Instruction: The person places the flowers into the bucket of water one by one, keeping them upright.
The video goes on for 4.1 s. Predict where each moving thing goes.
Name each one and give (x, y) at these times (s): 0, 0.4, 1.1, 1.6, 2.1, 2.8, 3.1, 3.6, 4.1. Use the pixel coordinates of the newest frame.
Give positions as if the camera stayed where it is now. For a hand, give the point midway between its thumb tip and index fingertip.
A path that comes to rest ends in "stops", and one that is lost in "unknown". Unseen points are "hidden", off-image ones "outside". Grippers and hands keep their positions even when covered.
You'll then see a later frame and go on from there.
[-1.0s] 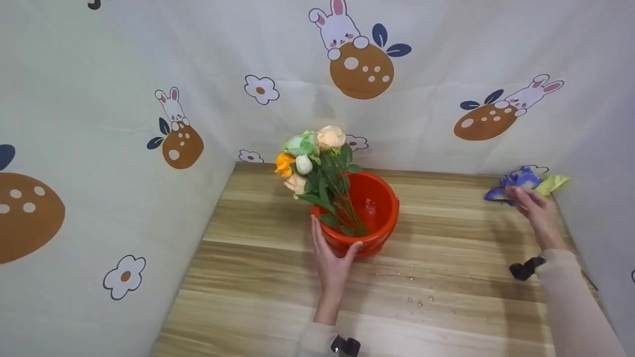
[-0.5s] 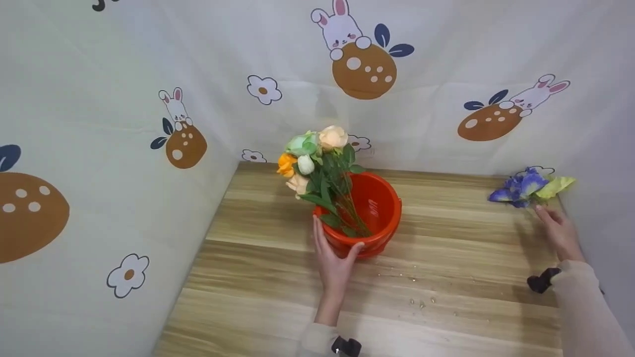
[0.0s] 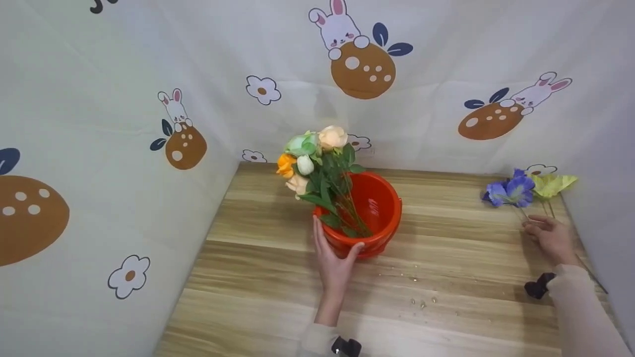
blue iris flower: (514, 193) (505, 198) (485, 180) (462, 163) (432, 140) (362, 107) (341, 124) (333, 157) (340, 161)

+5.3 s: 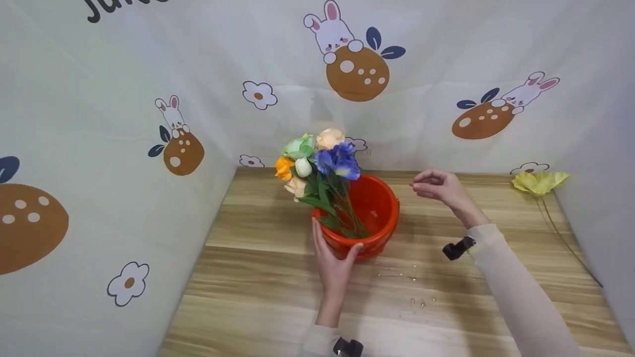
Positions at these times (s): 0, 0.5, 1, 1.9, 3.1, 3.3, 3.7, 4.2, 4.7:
yellow iris flower: (540, 183) (540, 183) (540, 183) (529, 188) (500, 182) (490, 172) (452, 151) (374, 107) (318, 134)
right hand: (410, 187) (476, 194) (532, 213) (549, 227) (506, 226) (500, 218) (470, 203) (398, 170) (341, 184)

